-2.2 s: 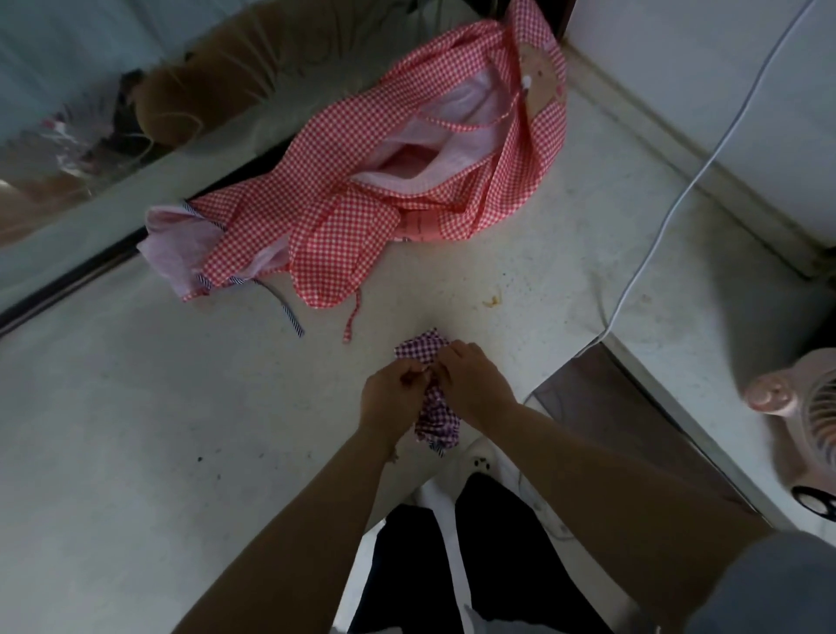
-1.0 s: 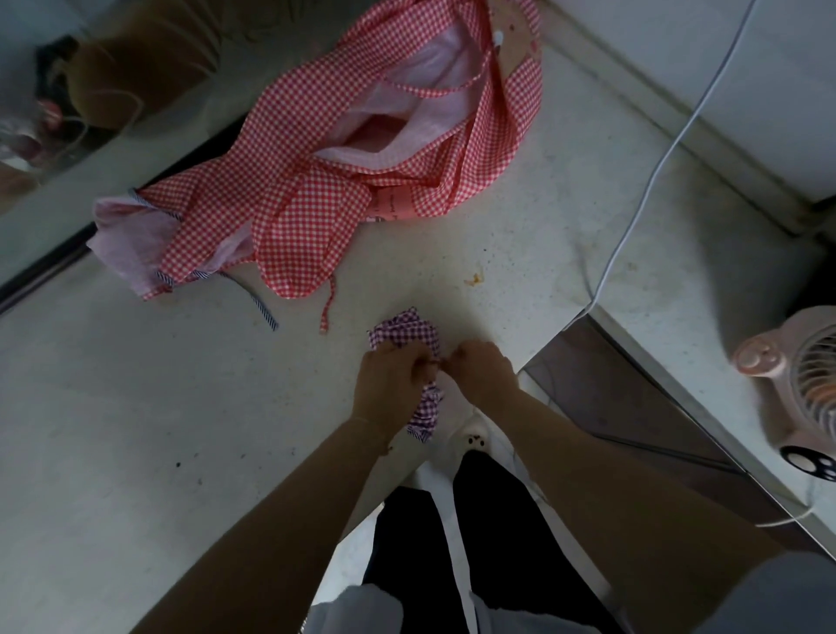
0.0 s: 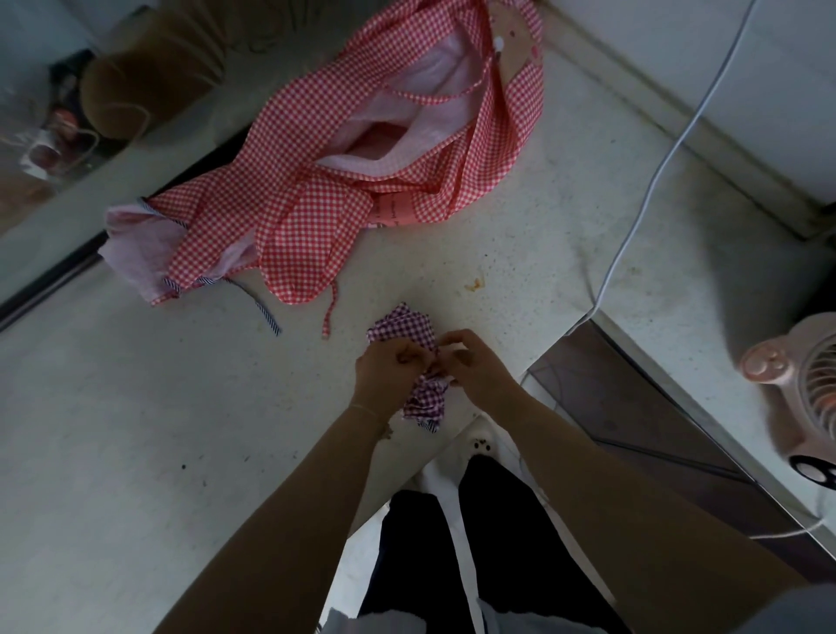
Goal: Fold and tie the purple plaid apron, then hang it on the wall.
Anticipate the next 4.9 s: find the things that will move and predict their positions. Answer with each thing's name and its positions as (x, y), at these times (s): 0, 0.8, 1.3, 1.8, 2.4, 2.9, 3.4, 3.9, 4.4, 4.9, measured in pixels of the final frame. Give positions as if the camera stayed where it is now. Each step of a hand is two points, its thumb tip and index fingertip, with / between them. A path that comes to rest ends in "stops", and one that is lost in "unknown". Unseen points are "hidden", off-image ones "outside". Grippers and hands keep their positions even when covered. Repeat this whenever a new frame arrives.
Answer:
purple plaid apron: (415, 366) (410, 378) (407, 367) (413, 377) (365, 352) (370, 347) (376, 341) (370, 283) (371, 121) outside
left hand: (426, 355)/(431, 364) (411, 355)/(417, 352) (416, 351)/(411, 346) (409, 356)/(410, 355) (388, 355)/(393, 339) (373, 366)/(382, 363) (365, 347)/(367, 353) (376, 298)/(346, 279) (377, 149)/(359, 73) outside
right hand: (442, 352)/(437, 345) (424, 365)/(416, 351) (423, 341)/(427, 344) (421, 348)/(410, 335) (398, 350)/(387, 336) (380, 352)/(375, 351) (397, 331)/(399, 339) (398, 281)/(398, 292) (419, 138)/(408, 109) outside

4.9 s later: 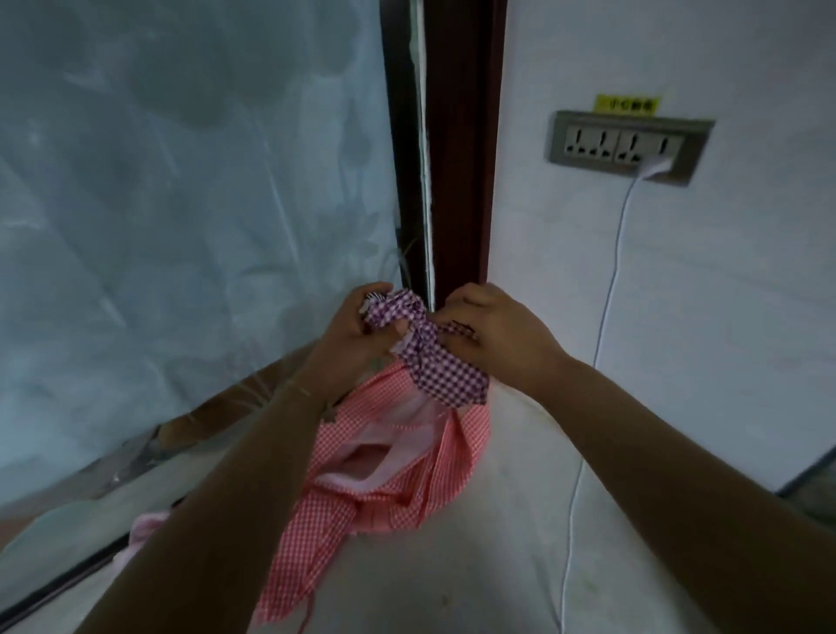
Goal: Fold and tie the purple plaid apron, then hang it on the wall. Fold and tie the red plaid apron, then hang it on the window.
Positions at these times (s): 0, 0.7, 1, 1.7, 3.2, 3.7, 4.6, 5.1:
purple plaid apron: (430, 352) (561, 119) (589, 37) outside outside outside outside outside
left hand: (406, 322)/(396, 290) (577, 53)/(578, 64) outside outside outside outside outside (474, 217)/(483, 208)
right hand: (444, 328)/(431, 312) (587, 46)/(580, 65) outside outside outside outside outside (504, 214)/(506, 210)

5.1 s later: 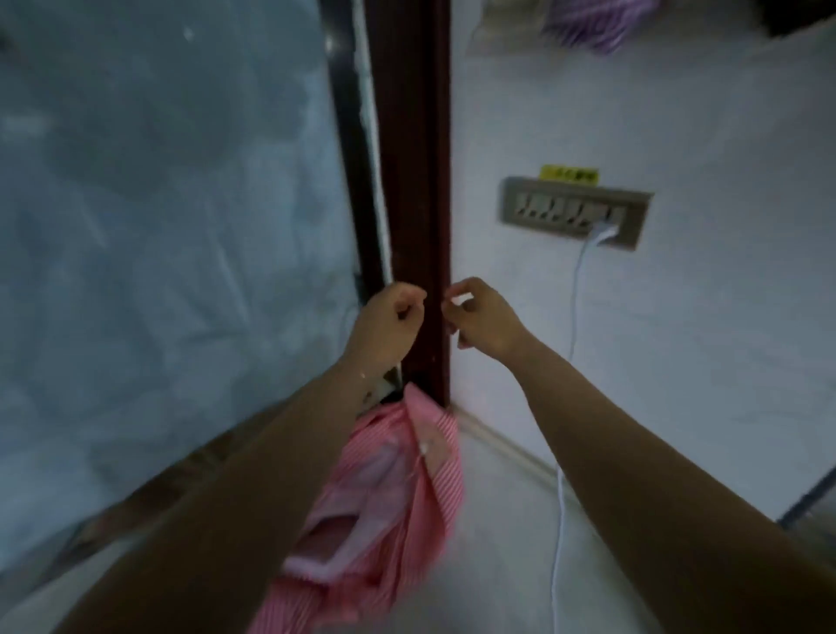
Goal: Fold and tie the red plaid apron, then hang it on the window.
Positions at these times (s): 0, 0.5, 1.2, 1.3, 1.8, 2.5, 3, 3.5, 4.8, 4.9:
red plaid apron: (372, 516) (372, 516) (300, 534) (295, 552) (307, 550) (291, 566) outside outside outside outside
left hand: (422, 297)/(431, 287) (317, 585)/(321, 565) (312, 584)/(310, 572) (256, 630)/(243, 628) (331, 608)/(320, 544) (347, 571)/(348, 556) outside/(186, 624) outside outside outside
right hand: (453, 293)/(455, 288) (377, 573)/(375, 555) (410, 512)/(427, 481) (421, 524)/(455, 521) (434, 527)/(454, 499) (347, 567)/(345, 545) (430, 518)/(449, 512) outside/(218, 626) outside outside

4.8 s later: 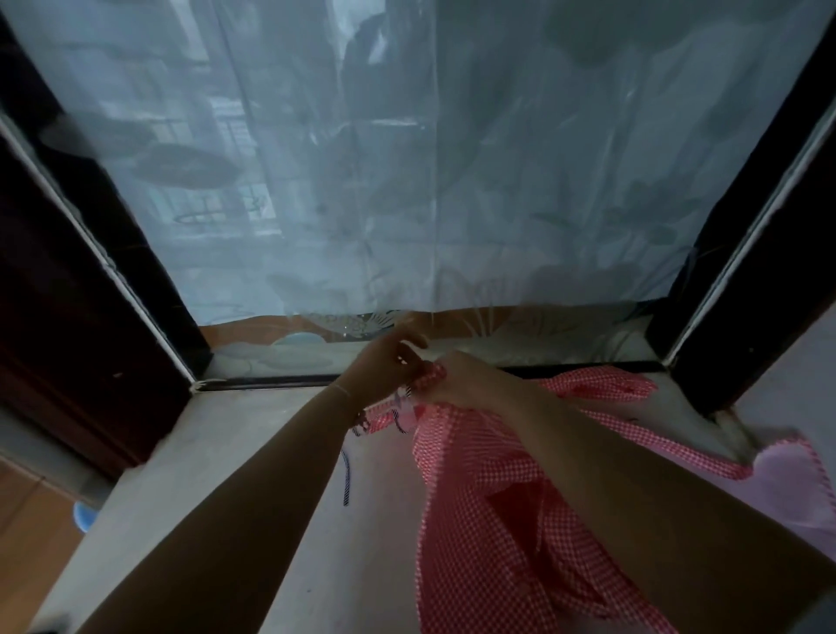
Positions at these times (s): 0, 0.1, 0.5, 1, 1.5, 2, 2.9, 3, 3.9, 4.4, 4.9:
red plaid apron: (509, 503) (512, 503) (508, 500) (511, 503) (483, 472) (475, 465) (467, 412) (463, 400) (465, 398) (454, 393) (456, 390)
left hand: (428, 364)/(428, 352) (408, 346)/(402, 357) (416, 376)/(430, 424) (407, 379)/(403, 386) (442, 305)/(453, 301) (441, 295)/(452, 297) (443, 206)/(453, 209) (446, 197)/(453, 213) (449, 185)/(460, 185) (446, 189)/(453, 179) (427, 201)/(440, 198)
right hand: (412, 396)/(414, 383) (421, 380)/(421, 385) (424, 340)/(417, 351) (439, 357)/(427, 362) (451, 304)/(445, 292) (469, 264)/(459, 265) (457, 175)/(452, 173) (468, 163)/(461, 160) (521, 109)/(492, 152) (509, 104)/(472, 147) (517, 146)/(508, 152)

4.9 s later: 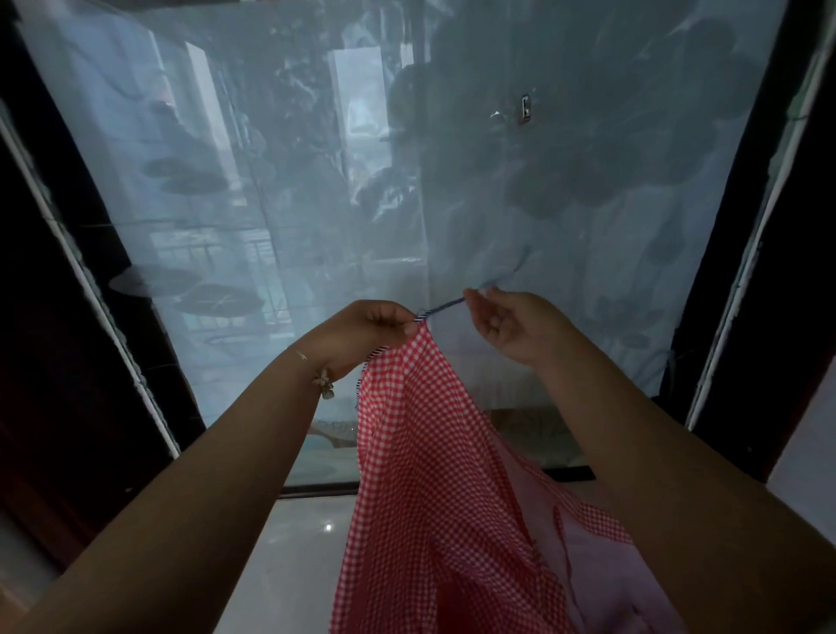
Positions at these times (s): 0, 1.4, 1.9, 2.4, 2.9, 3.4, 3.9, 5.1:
red plaid apron: (444, 503) (414, 481) (396, 504) (390, 502) (382, 496) (395, 513) (386, 499) (394, 503)
left hand: (413, 336)/(423, 335) (271, 279)/(275, 269) (228, 311)/(237, 299) (270, 282)/(280, 281) (279, 243)/(292, 241) (228, 320)/(241, 314) (255, 280)/(261, 275) (189, 314)/(186, 306)
right hand: (484, 290)/(477, 294) (464, 408)/(487, 409) (482, 439)/(499, 455) (477, 456)/(491, 469) (466, 422)/(475, 417) (466, 429)/(486, 423) (458, 438)/(477, 447) (475, 387)/(468, 395)

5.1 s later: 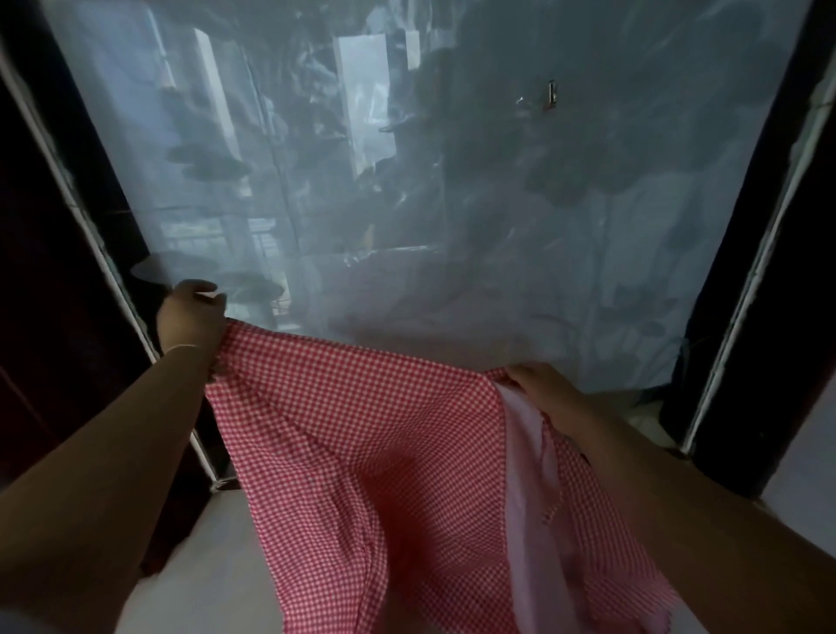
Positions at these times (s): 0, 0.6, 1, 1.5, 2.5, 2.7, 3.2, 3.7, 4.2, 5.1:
red plaid apron: (425, 484) (415, 498) (421, 487) (430, 496) (407, 511) (402, 511) (370, 504) (390, 498) (389, 497) (418, 477)
left hand: (221, 298)/(216, 291) (214, 312)/(222, 306) (238, 294)/(240, 312) (304, 307)/(286, 311) (407, 359)/(412, 369) (403, 342)/(408, 350) (324, 386)/(317, 395) (396, 331)/(394, 343) (403, 326)/(392, 353) (371, 290)/(366, 313)
right hand: (501, 371)/(492, 380) (478, 395)/(482, 392) (493, 363)/(485, 377) (452, 377)/(462, 379) (465, 360)/(476, 376) (416, 396)/(434, 370) (569, 449)/(556, 451) (450, 383)/(459, 385) (423, 371)/(426, 380) (473, 401)/(497, 402)

